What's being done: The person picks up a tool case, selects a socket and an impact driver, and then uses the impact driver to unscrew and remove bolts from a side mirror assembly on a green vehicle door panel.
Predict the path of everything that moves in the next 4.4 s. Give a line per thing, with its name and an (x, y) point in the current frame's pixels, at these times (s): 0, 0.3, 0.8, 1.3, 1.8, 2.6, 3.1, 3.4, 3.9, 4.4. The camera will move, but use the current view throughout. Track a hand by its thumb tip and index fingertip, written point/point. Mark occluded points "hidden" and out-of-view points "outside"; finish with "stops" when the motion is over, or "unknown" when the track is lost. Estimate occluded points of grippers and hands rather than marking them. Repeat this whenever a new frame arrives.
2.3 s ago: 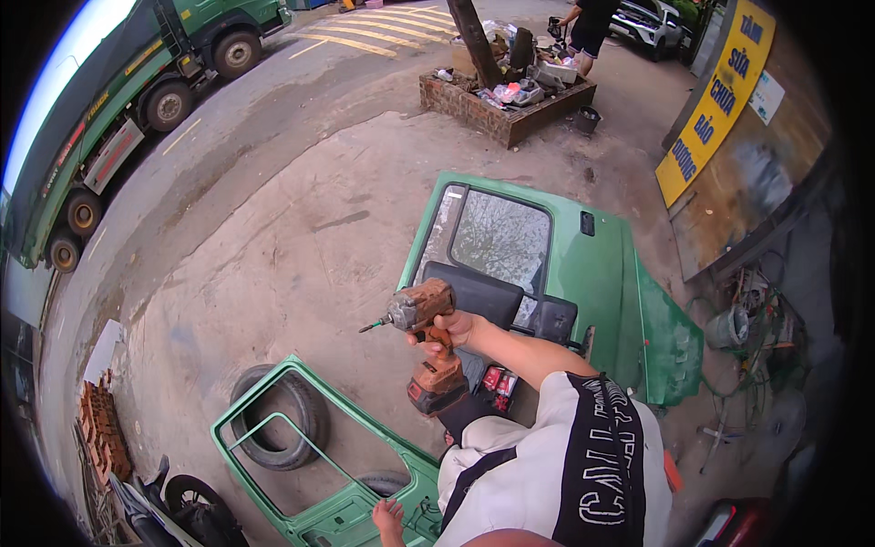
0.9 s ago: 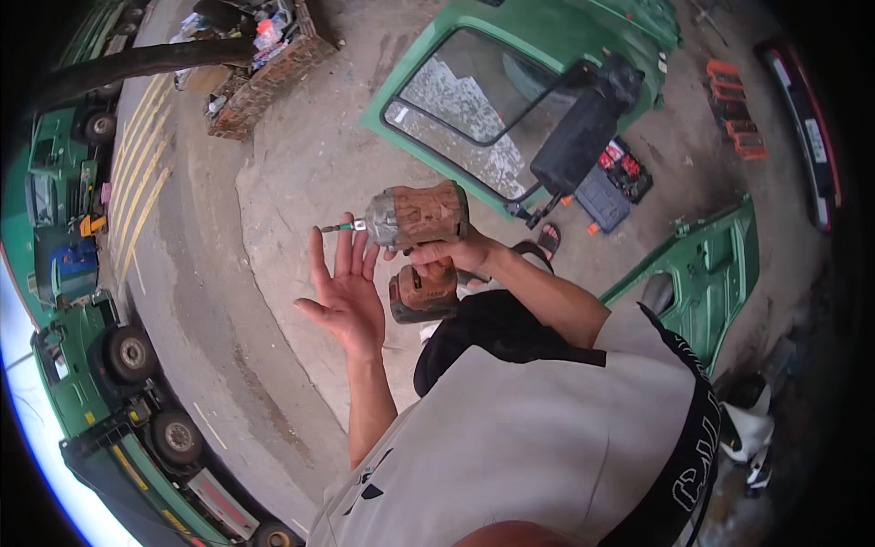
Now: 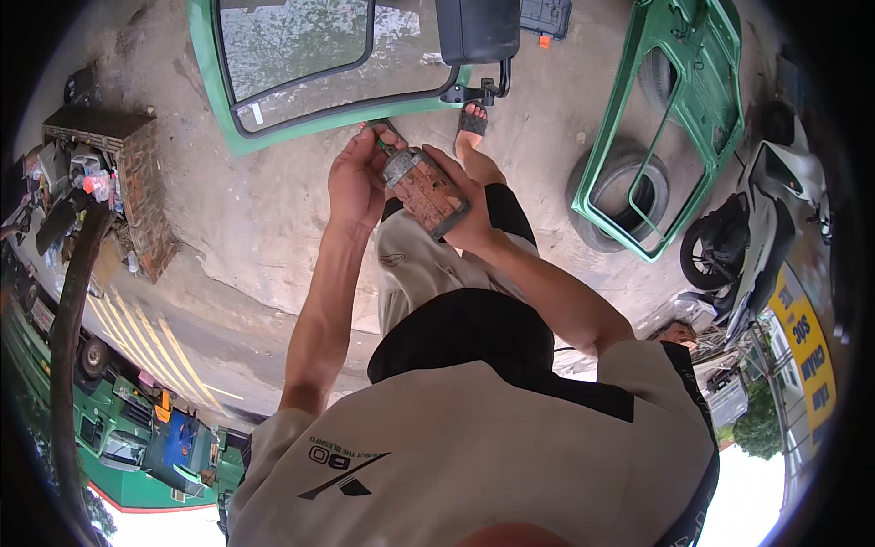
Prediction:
orange cordless impact driver: (427, 193) (421, 167) (460, 146) (468, 132) (464, 128) stops
left hand: (361, 130)/(380, 126) (398, 119)/(411, 120) (441, 114)/(451, 117) (444, 105)/(451, 104) (445, 103)/(452, 104) (436, 108)/(440, 104) (447, 110)/(452, 107) (446, 112)/(452, 108) (446, 111)/(449, 109) (451, 106)/(446, 103)
right hand: (410, 210)/(423, 152) (401, 180)/(432, 140) (445, 152)/(465, 129) (455, 140)/(467, 118) (452, 134)/(465, 122) (458, 130)/(468, 119) (457, 129)/(462, 128) stops

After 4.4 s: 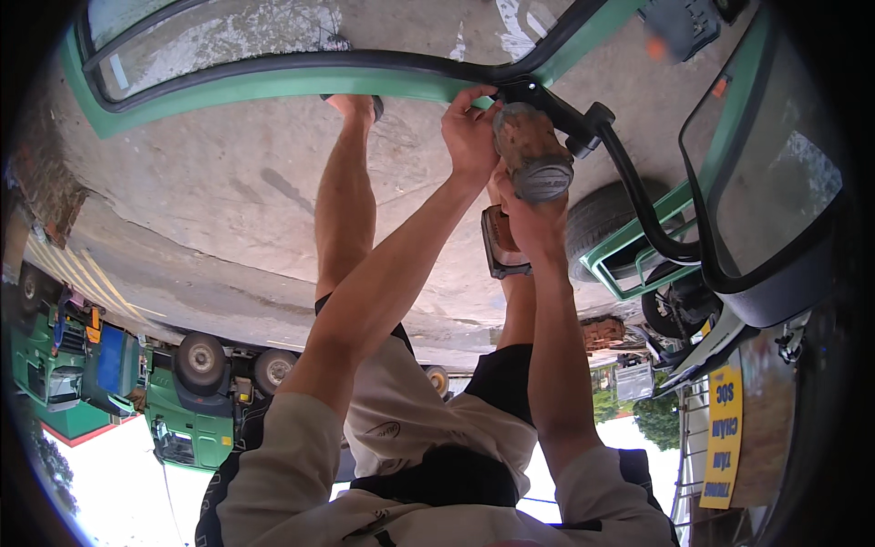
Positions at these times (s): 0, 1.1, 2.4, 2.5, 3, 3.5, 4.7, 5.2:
orange cordless impact driver: (528, 161) (506, 230) (659, 265) (670, 281) (568, 288) (540, 205) (557, 178) (556, 169)
green screwdriver bit: hidden (449, 152) (645, 159) (656, 169) (584, 140) (541, 91) hidden hidden
left hand: (503, 105)/(494, 93) (473, 163)/(473, 150) (597, 166)/(592, 168) (559, 171)/(556, 171) (501, 93)/(514, 75) (501, 88)/(513, 82) (508, 90)/(512, 90) (506, 93)/(510, 90)
right hand: (500, 175)/(509, 163) (500, 237)/(517, 200) (662, 280)/(664, 248) (666, 299)/(674, 258) (575, 302)/(582, 234) (551, 189)/(545, 163) (534, 165)/(546, 140) (532, 165)/(544, 135)

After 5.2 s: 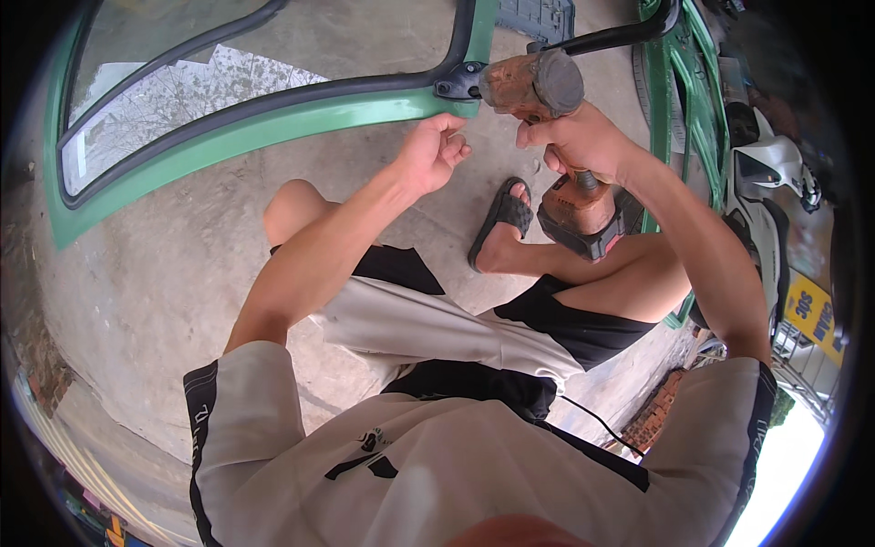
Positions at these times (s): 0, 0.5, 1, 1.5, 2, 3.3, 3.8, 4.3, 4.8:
orange cordless impact driver: (550, 123) (551, 116) (553, 122) (552, 118) (559, 121) (478, 150) stops
left hand: (459, 123)/(460, 120) (451, 105)/(461, 101) (455, 100)/(459, 93) (451, 96)/(464, 99) (450, 92)/(449, 95) (451, 102)/(450, 114) (456, 104)/(460, 117) (444, 105)/(439, 118) (434, 104)/(431, 117)
right hand: (525, 145)/(516, 124) (526, 132)/(515, 117) (525, 140)/(516, 120) (527, 135)/(517, 116) (534, 137)/(524, 117) (502, 108)/(503, 99) (498, 99)/(495, 85) (481, 79)/(481, 79) (462, 91)/(461, 85)

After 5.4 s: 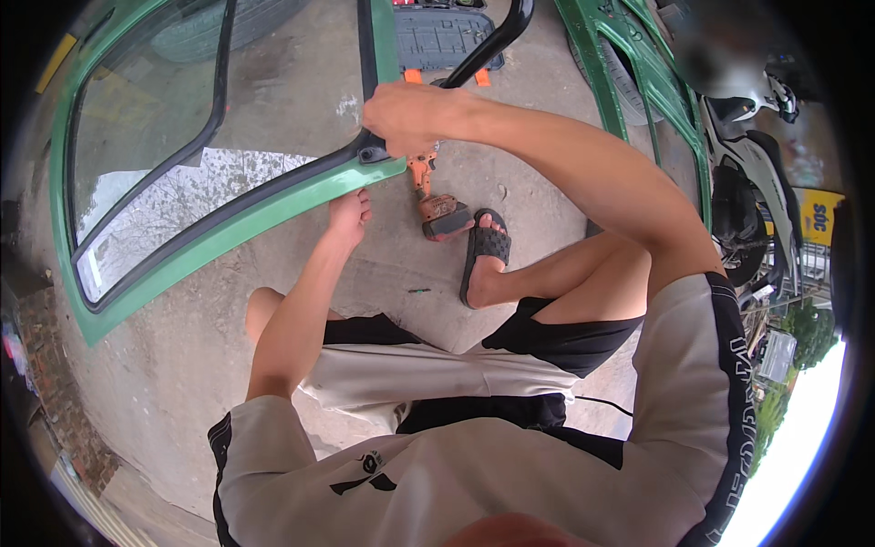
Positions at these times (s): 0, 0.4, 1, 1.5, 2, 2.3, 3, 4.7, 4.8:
small dark bolt: hidden (494, 185) (565, 11) (460, 154) (444, 181) (441, 181) (435, 170) (417, 175) (418, 176)
small metal nut: hidden hidden (404, 164) (409, 181) (422, 179) (430, 178) (425, 171) (411, 178) (412, 179)
left hand: (362, 183)/(362, 187) (384, 216)/(394, 213) (411, 164)/(421, 151) (414, 178)/(431, 163) (431, 189)/(444, 185) (420, 174)/(430, 168) (418, 179)/(419, 161) (410, 191)/(404, 169) (412, 191)/(405, 170)
right hand: (409, 142)/(407, 136) (505, 156)/(500, 150) (576, 18)/(556, 9) (473, 163)/(464, 150) (454, 190)/(453, 177) (451, 189)/(450, 178) (446, 176)/(443, 169) (411, 147)/(428, 187) (412, 145)/(427, 186)

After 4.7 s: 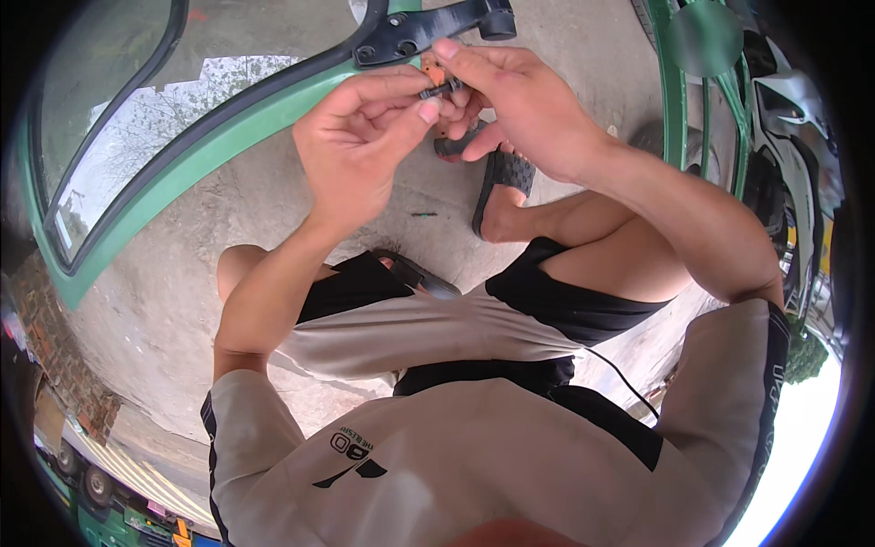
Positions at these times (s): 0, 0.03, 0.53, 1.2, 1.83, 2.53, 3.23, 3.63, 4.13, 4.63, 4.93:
small dark bolt: (440, 89) (443, 91) (422, 71) (436, 75) (477, 128) (475, 135) (491, 157) (557, 46) hidden hidden hidden
small metal nut: (431, 93) (433, 94) (413, 76) (425, 79) (474, 130) (467, 134) (486, 160) hidden hidden hidden hidden
left hand: (428, 110)/(422, 79) (430, 110)/(424, 80) (410, 87)/(406, 68) (429, 99)/(424, 76) (464, 135)/(461, 119) (465, 149)/(465, 137) (479, 171)/(479, 157) (437, 183)/(441, 149) (390, 175)/(394, 156) (415, 223)/(421, 210) (420, 207)/(423, 200)
right hand: (437, 50)/(454, 107) (438, 47)/(452, 106) (448, 19)/(455, 75) (468, 30)/(484, 94) (472, 101)/(497, 149) (496, 117)/(504, 150) (500, 123)/(504, 168) (567, 42)/(573, 59) (549, 110)/(564, 105) (585, 141)/(604, 135) (591, 142)/(602, 137)

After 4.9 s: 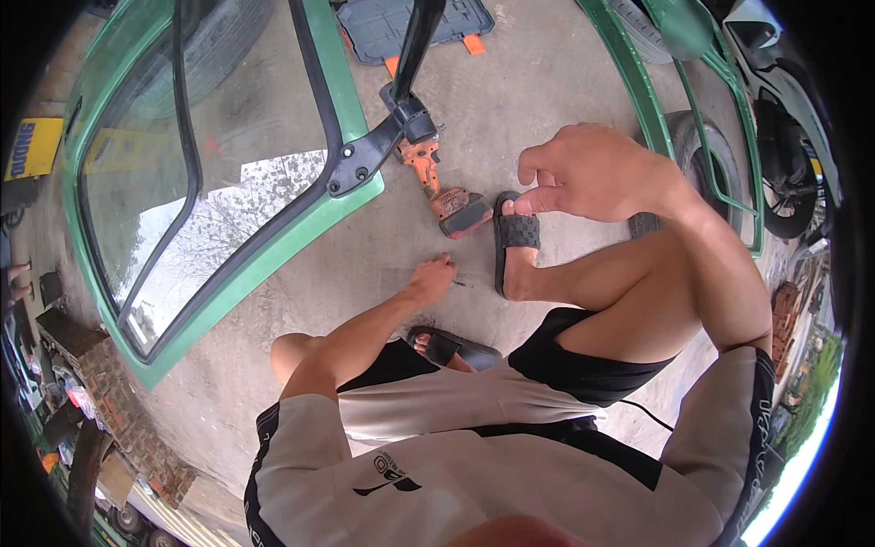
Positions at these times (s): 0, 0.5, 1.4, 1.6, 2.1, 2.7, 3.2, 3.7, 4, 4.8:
green screwdriver bit: (457, 283) (460, 123) hidden hidden hidden hidden hidden hidden hidden hidden
left hand: (445, 282)/(446, 274) (454, 132)/(453, 132) (379, 205)/(376, 204) (365, 203)/(361, 207) (393, 179)/(391, 189) (362, 211)/(358, 220) (329, 235)/(330, 243) (329, 236)/(329, 245) (329, 238)/(331, 244) (332, 231)/(333, 241)
right hand: (523, 202)/(546, 186) (539, 200)/(553, 169) (588, 262)/(587, 270) (545, 326)/(545, 331) (551, 382)/(548, 382) (537, 382)/(531, 372) (518, 374)/(513, 366) (549, 392)/(543, 385) (551, 397)/(545, 391) (554, 390)/(547, 386)

